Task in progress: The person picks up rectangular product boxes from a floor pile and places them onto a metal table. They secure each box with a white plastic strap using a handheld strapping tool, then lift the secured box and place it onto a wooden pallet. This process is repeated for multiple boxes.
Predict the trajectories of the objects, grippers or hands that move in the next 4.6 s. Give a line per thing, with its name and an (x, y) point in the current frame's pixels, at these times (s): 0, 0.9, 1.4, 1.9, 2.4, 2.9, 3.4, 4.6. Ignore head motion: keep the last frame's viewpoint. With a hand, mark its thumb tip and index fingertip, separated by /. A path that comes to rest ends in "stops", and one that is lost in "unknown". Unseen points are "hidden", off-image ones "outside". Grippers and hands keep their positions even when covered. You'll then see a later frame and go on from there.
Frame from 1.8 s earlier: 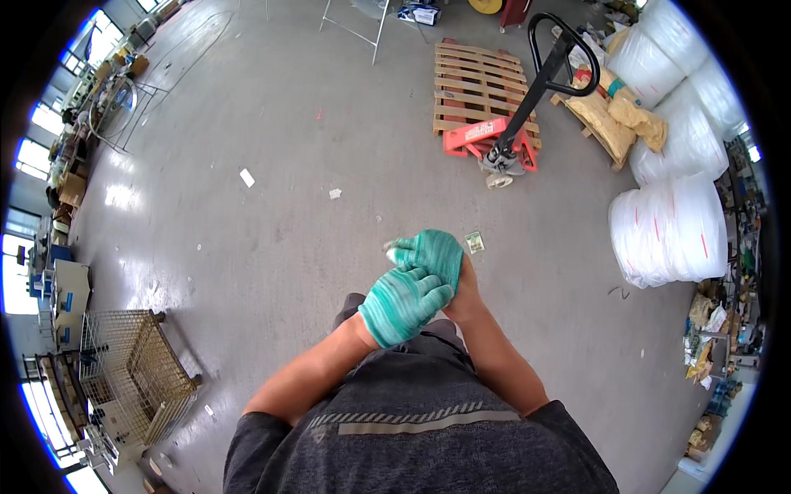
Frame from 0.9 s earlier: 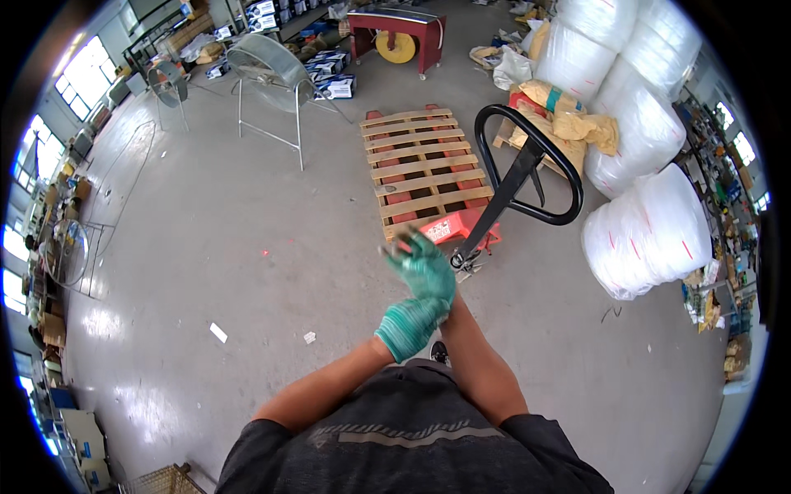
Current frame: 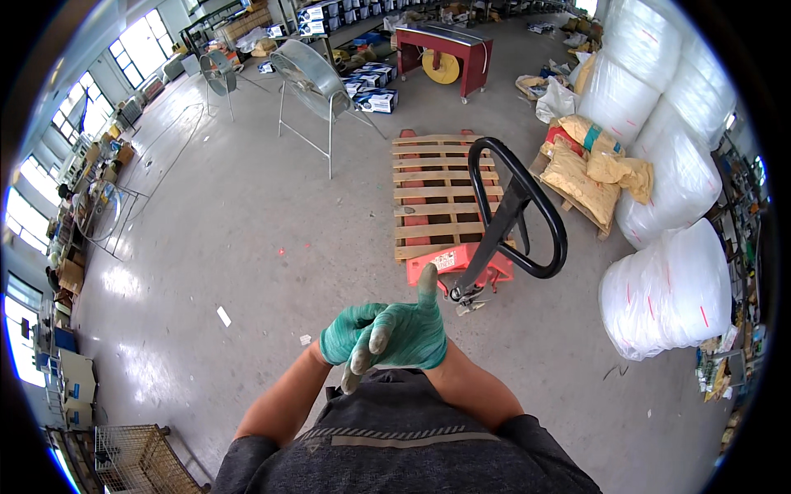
red pallet jack with black handle: (460, 266) (460, 266) (462, 261) (470, 272) (474, 294) (448, 318) (452, 327) (425, 227)
slatted wooden pallet: (445, 194) (445, 194) (458, 173) (495, 211) (505, 267) (479, 294) (495, 250) (415, 119)
left hand: (382, 328)/(395, 323) (467, 242)/(470, 227) (529, 174)/(508, 170) (569, 352)/(555, 337) (350, 405)/(363, 398) (433, 346)/(440, 334) (484, 431)/(499, 410) (407, 131)/(400, 127)
right hand: (437, 267)/(377, 350) (557, 229)/(583, 195) (569, 247)/(575, 232) (617, 302)/(615, 292) (446, 467)/(445, 452) (552, 370)/(556, 352) (579, 331)/(581, 321) (485, 194)/(491, 181)

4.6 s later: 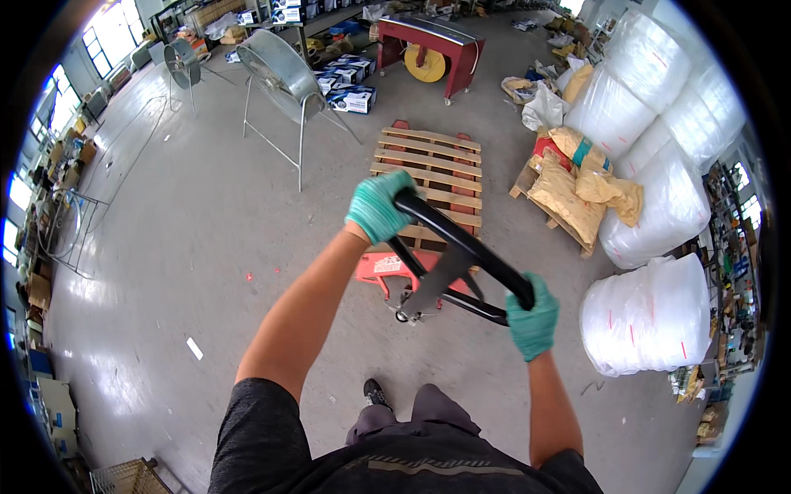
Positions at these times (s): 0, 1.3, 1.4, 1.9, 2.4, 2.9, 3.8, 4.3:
red pallet jack with black handle: (412, 272) (430, 243) stops
slatted wooden pallet: (429, 183) (423, 72) stops
left hand: (417, 198)/(407, 191) (341, 97)/(348, 100) (339, 90)/(345, 93) (332, 73)/(333, 76) (325, 86)/(324, 90) (322, 72)/(320, 77) (335, 95)/(325, 100) (330, 100)/(333, 104)
right hand: (510, 293)/(519, 278) (421, 318)/(406, 323) (398, 272)/(386, 281) (435, 115)/(427, 131) (423, 153)/(418, 159) (413, 52)/(413, 57) (377, 100)/(381, 109) (378, 98)/(371, 100)

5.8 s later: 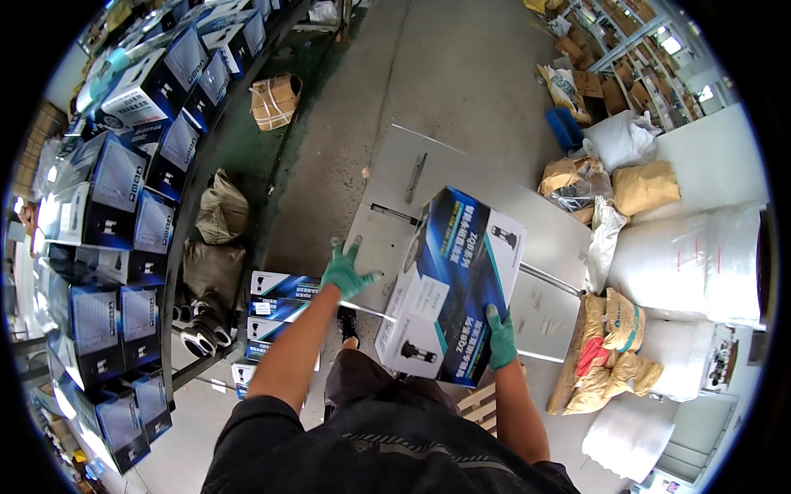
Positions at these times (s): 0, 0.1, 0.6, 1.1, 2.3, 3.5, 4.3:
blue and white product box: (451, 287) (454, 288) (452, 286) (443, 284) (450, 270) (455, 282) (446, 276)
white plastic strap: (544, 277) (544, 277) (544, 277) (544, 277) (513, 277) (415, 199) (379, 175)
left hand: (374, 271)/(354, 235) (388, 284)/(361, 243) (388, 297)/(366, 265) (372, 316)/(385, 324) (432, 321)/(430, 278) (370, 186)/(386, 173) (304, 160)/(307, 165)
right hand: (491, 305)/(491, 294) (496, 302)/(498, 291) (499, 289)/(503, 278) (492, 230)/(506, 208) (569, 294)/(570, 298) (508, 228)/(517, 212) (494, 224)/(521, 218)

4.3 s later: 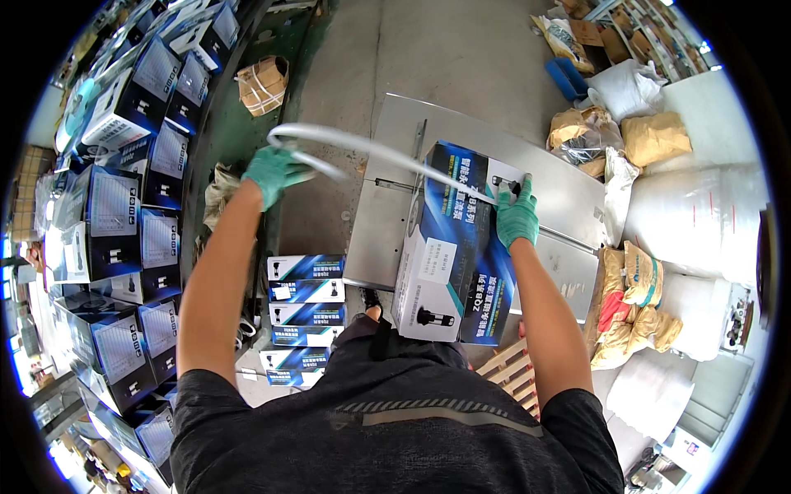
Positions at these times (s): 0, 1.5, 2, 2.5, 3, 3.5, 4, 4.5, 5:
blue and white product box: (460, 245) hidden (460, 247) (460, 245) (471, 229) (477, 153) (467, 151) (482, 150) (492, 197)
white plastic strap: (377, 151) (454, 185) (454, 185) (459, 184) (476, 164) (488, 100) (473, 96) (488, 98) (504, 100)
white plastic strap: hidden hidden hidden hidden (588, 235) (588, 235) (574, 234) (602, 223) (682, 220)
left hand: (297, 148)/(301, 151) (397, 218)/(397, 205) (387, 295)/(382, 272) (395, 285)/(398, 277) (390, 265)/(398, 264) (417, 199)/(399, 187) (405, 194)/(375, 184) (415, 197)/(401, 169) (465, 173)/(476, 160)

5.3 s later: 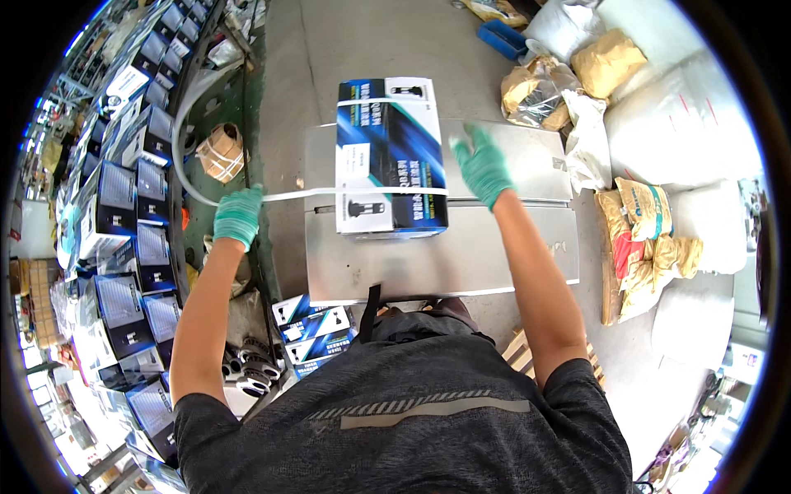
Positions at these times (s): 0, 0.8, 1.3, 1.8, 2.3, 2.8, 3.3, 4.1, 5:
blue and white product box: (391, 158) (390, 158) (388, 157) (390, 155) (395, 157) (391, 157) (388, 158) (398, 172) (413, 271)
white plastic strap: (386, 101) (377, 101) (372, 101) (378, 101) (382, 102) (384, 102) (383, 100) (409, 112) (445, 275)
white plastic strap: (278, 196) (275, 193) (311, 191) (340, 191) (376, 194) (379, 190) (383, 187) (396, 197) (428, 281)
left hand: (250, 203)/(258, 188) (235, 205)/(244, 205) (289, 206)/(297, 206) (313, 202)/(319, 202) (344, 214)/(345, 203) (360, 196)/(338, 190) (319, 202)/(335, 195) (338, 205)/(333, 202) (344, 219)/(353, 224)
right hand: (457, 133)/(471, 121) (429, 174)/(461, 161) (431, 173)/(462, 161) (432, 175)/(462, 162) (429, 174)/(459, 164) (425, 177)/(453, 167) (426, 174)/(443, 162) (426, 104)/(442, 99) (504, 291)/(479, 287)

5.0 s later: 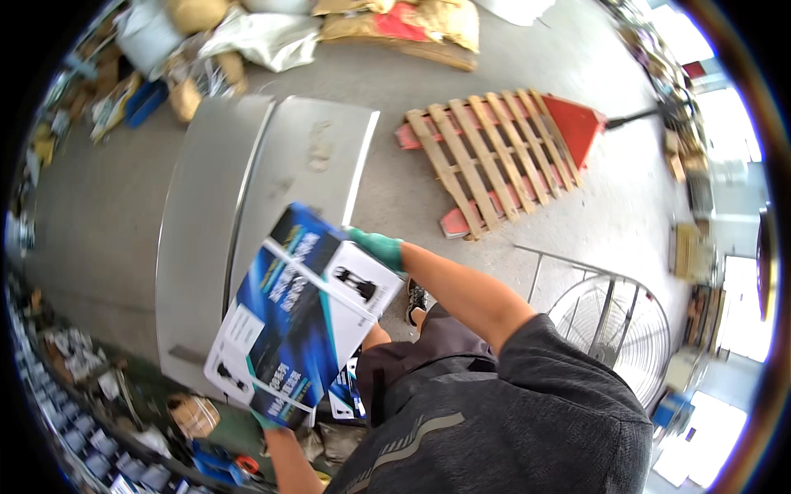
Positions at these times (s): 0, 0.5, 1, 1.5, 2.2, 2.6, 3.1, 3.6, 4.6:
blue and white product box: (303, 315) (313, 330) (351, 260) (487, 81) (535, 85) (523, 85) (532, 102) (527, 107) (526, 109)
white plastic strap: (316, 283) (337, 315) (400, 237) (551, 129) (555, 130) (525, 120) (518, 103) stops
white plastic strap: (262, 385) (251, 378) (280, 313) (425, 36) (527, 59) (521, 65) (544, 101) (534, 105) (533, 108)
left hand: (234, 374)/(244, 362) (242, 370)/(251, 359) (246, 306)/(257, 296) (380, 18)/(388, 28) (555, 47)/(549, 61) (550, 59)/(540, 67) (557, 88)/(553, 94) (520, 84)/(510, 92) (492, 97)/(487, 109)
right hand: (344, 232)/(331, 260) (380, 258)/(354, 273) (437, 184)/(406, 196) (572, 117)/(552, 103) (552, 164)/(546, 150) (518, 154)/(515, 136) (515, 138)/(514, 132) (542, 127)/(537, 132) (558, 110)/(558, 113)

